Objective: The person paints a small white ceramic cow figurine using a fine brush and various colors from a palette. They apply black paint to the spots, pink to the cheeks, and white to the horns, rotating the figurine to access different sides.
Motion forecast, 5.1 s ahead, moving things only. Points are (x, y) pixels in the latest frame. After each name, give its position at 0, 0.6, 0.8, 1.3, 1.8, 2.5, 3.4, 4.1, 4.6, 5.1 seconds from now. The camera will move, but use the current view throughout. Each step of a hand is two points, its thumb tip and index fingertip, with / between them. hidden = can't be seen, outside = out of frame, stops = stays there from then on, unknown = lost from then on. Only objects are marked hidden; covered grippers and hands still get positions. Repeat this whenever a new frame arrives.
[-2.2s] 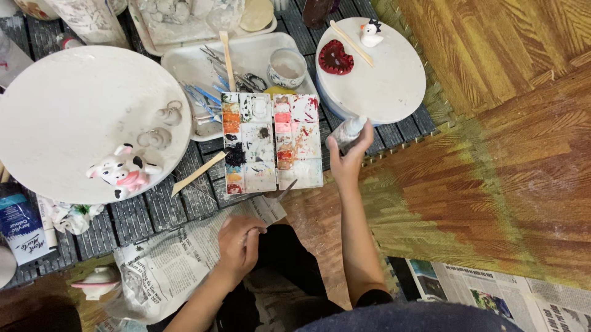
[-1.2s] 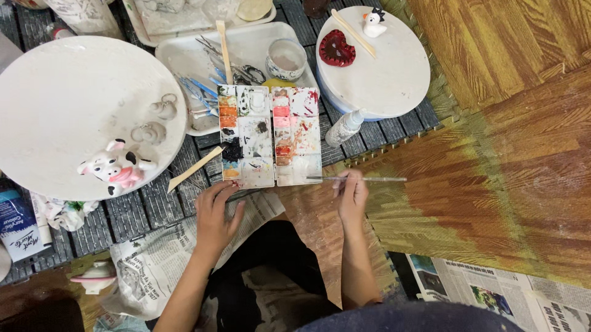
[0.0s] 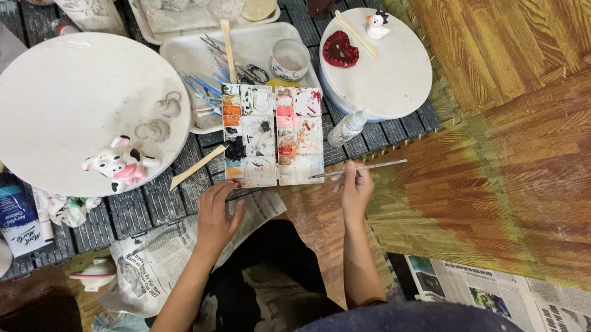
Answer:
thin clear-handled paintbrush: (358, 169) (355, 168) (361, 172) (363, 176) (360, 175) (359, 173) (358, 176) (359, 182) (380, 187) (249, 195)
white paint jar: (5, 258) (5, 258) (5, 258) (5, 258) (5, 258) (5, 258) (5, 258) (5, 258) (5, 258) (0, 244)
left hand: (242, 202)/(233, 184) (243, 203)/(233, 185) (243, 203)/(234, 186) (243, 202)/(235, 186) (244, 202)/(236, 186) (244, 202)/(236, 186) (244, 202)/(236, 185) (244, 203)/(236, 185) (237, 214)/(234, 202) (10, 245)/outside
right hand: (348, 162)/(340, 168) (348, 164)/(341, 170) (352, 169)/(348, 169) (358, 172)/(353, 171) (350, 169)/(353, 165) (344, 167)/(351, 163) (346, 170)/(351, 164) (342, 181)/(342, 174) (365, 184)/(364, 181) (246, 210)/(241, 209)

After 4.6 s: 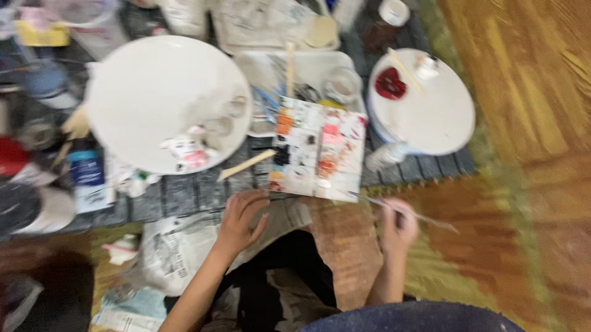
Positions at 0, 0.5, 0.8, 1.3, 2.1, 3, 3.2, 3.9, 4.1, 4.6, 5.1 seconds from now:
thin clear-handled paintbrush: (403, 212) (282, 197) (219, 215) (254, 217) (295, 230) (310, 206) (345, 212) (257, 252) (248, 256) (294, 232) (378, 208)
white paint jar: (46, 210) (56, 205) (22, 243) (237, 233) (223, 260) (222, 236) (213, 235) (223, 232) (225, 233) (210, 220) (228, 225)
black jar lid: (16, 206) (14, 205) outside (236, 238) (275, 219) (218, 208) (188, 209) (195, 209) (197, 210) (180, 201) (213, 198)
left hand: (265, 214)/(265, 202) (75, 204)/outside (33, 223)/outside (237, 237)/(214, 212) (195, 293)/(237, 231) (235, 266)/(223, 220) (228, 254)/(199, 216) (227, 244)/(201, 220) (229, 245)/(202, 219) (224, 242)/(194, 209) (245, 240)/(220, 205)
right hand: (388, 207)/(388, 204) (277, 211)/(272, 209) (209, 219)/(207, 218) (226, 240)/(250, 229) (276, 225)/(286, 213) (337, 207)/(312, 198) (331, 198)/(324, 199) (227, 243)/(236, 241) (221, 246)/(226, 240) (281, 233)/(284, 229) (377, 203)/(379, 205)

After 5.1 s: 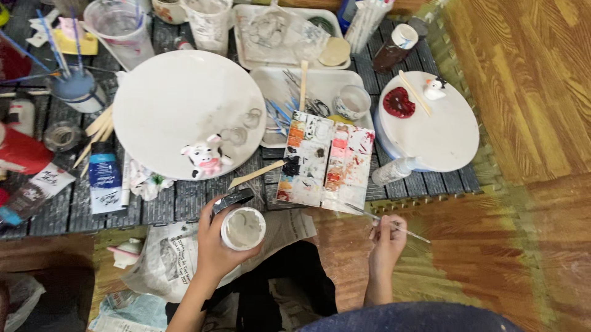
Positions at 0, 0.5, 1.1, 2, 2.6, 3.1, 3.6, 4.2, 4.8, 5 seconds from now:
thin clear-handled paintbrush: (387, 223) (394, 225) (395, 218) (400, 226) (304, 252) (288, 252) (373, 232) (391, 226) (396, 223) (395, 222)
right hand: (386, 218)/(388, 220) (390, 219)/(395, 220) (392, 210)/(393, 210) (396, 216)/(396, 216) (291, 249)/(293, 247) (267, 251)/(271, 246) (377, 229)/(378, 236) (391, 219)/(389, 222) (395, 216)/(393, 216) (392, 217)/(392, 214)

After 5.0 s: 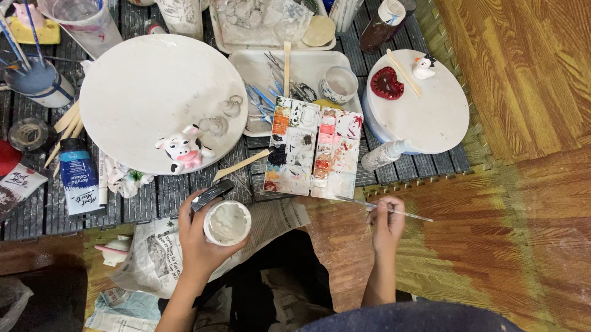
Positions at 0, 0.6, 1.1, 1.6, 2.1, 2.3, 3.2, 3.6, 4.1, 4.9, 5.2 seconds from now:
thin clear-handled paintbrush: (384, 208) (383, 206) (386, 205) (384, 201) (386, 201) (386, 201) (285, 198) (275, 207) (270, 214) (290, 206) (264, 224)
white paint jar: (227, 224) (229, 225) (230, 227) (230, 228) (231, 228) (231, 228) (265, 248) (251, 237) (261, 265) (256, 224) (251, 247)
black jar lid: (212, 194) (214, 195) (215, 196) (216, 196) (217, 197) (217, 197) (276, 225) (262, 237) (275, 250) (264, 223) (255, 254)
left hand: (246, 234)/(220, 202) (247, 237)/(222, 204) (246, 238)/(222, 205) (246, 239)/(224, 206) (248, 241)/(226, 207) (248, 243)/(225, 206) (263, 285)/(273, 234) (263, 268)/(260, 216) (268, 271)/(287, 234) (268, 235)/(248, 199) (258, 270)/(265, 231)
right hand: (381, 203)/(381, 201) (379, 200)/(379, 198) (384, 199)/(387, 194) (384, 195)/(385, 190) (385, 195)/(387, 190) (385, 195)/(387, 190) (294, 235)/(288, 219) (259, 249)/(274, 227) (273, 259)/(286, 239) (249, 226)/(275, 214) (242, 262)/(261, 240)

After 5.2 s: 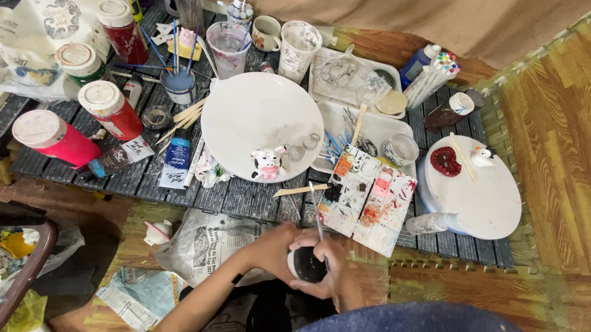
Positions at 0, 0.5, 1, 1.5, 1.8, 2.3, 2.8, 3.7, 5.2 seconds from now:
thin clear-handled paintbrush: (322, 242) (345, 245) (430, 272) (433, 276) (433, 274) (440, 266) (323, 156) (322, 144) (322, 138)
white paint jar: (297, 263) (269, 242) (205, 200) (213, 200) stops
black jar lid: (309, 264) (276, 238) (205, 191) (210, 190) stops
left hand: (303, 282)/(317, 251) (277, 265)/(281, 223) (232, 197)/(188, 179) (282, 231)/(283, 219) (273, 223)/(271, 210) (267, 219)/(267, 208) (270, 221)/(268, 206) stops
right hand: (292, 269)/(316, 254) (365, 241)/(342, 247) (424, 260)/(423, 260) (422, 265)/(420, 266) (420, 261)/(418, 262) (428, 253)/(422, 253) (333, 152)/(327, 153) (316, 141)/(312, 142) (318, 133)/(313, 138)

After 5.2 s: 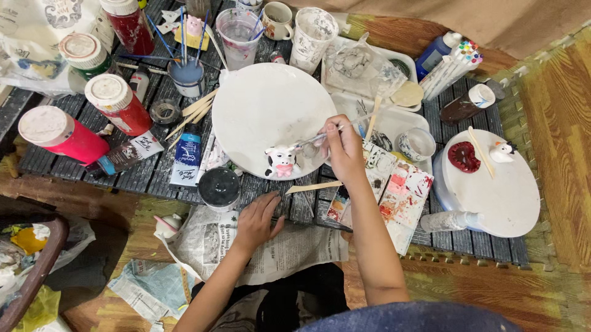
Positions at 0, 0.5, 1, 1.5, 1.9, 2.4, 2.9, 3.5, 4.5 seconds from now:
thin clear-handled paintbrush: (334, 130) (337, 130) (337, 126) (327, 114) (332, 111) (334, 110) (336, 106) (332, 104) (334, 99)
right hand: (331, 126)/(324, 130) (335, 124)/(329, 130) (333, 123)/(330, 126) (309, 117)/(313, 122) (312, 114)/(315, 120) (317, 107)/(319, 117) (317, 107)/(317, 114) (315, 108)/(316, 115) (315, 102)/(314, 111)

